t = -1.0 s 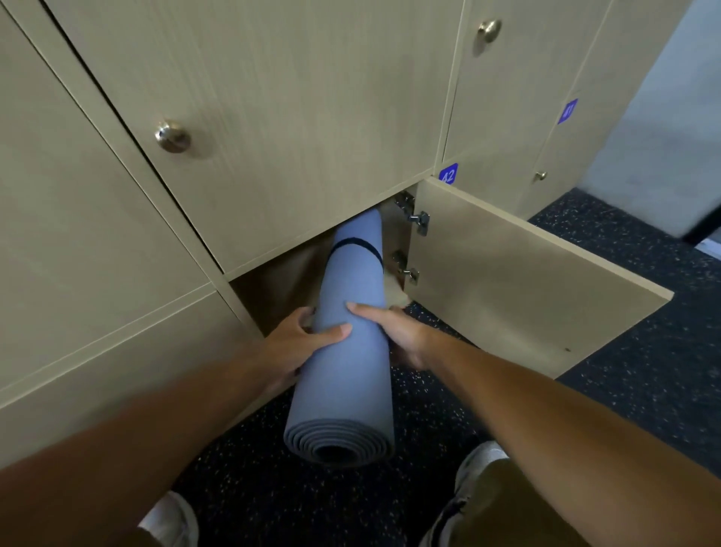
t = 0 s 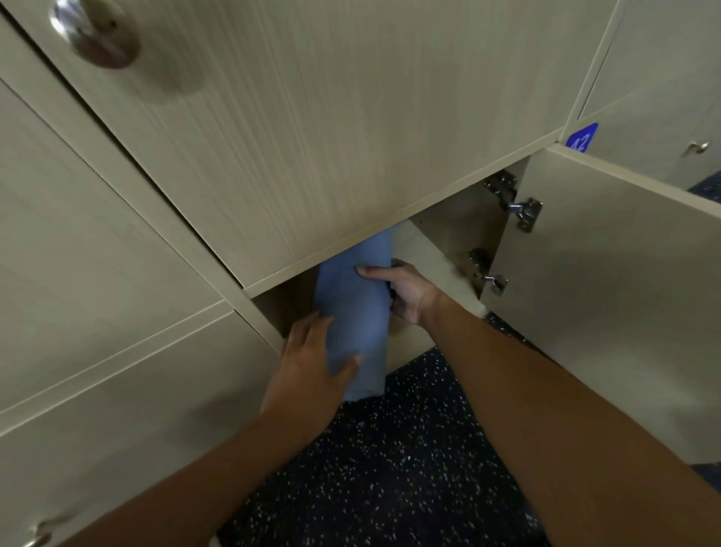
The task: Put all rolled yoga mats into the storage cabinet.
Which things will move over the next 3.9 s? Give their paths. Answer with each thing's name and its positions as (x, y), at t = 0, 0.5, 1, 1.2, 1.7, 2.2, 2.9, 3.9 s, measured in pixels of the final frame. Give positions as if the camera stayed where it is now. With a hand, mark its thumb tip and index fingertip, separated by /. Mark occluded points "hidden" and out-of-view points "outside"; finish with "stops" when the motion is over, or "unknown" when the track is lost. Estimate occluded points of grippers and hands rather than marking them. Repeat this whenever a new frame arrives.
rolled blue yoga mat: (354, 310) (354, 291) (347, 283) (359, 281) (354, 288) stops
small wooden cabinet door: (625, 293) (625, 293) (625, 293) (625, 293) (625, 293) (625, 293) (616, 290) (454, 302)
left hand: (360, 358)/(331, 315) (365, 333)/(332, 281) (346, 321)/(329, 282) (360, 320)/(351, 291) (378, 350)/(377, 331) (388, 474)/(384, 435) outside/(406, 494) (142, 537)/(170, 469)
right hand: (351, 271)/(359, 267) (342, 264)/(357, 245) (363, 275)/(367, 256) (383, 284)/(386, 272) (425, 319)/(424, 304) (588, 354)/(573, 312) outside (317, 336)/(396, 306)

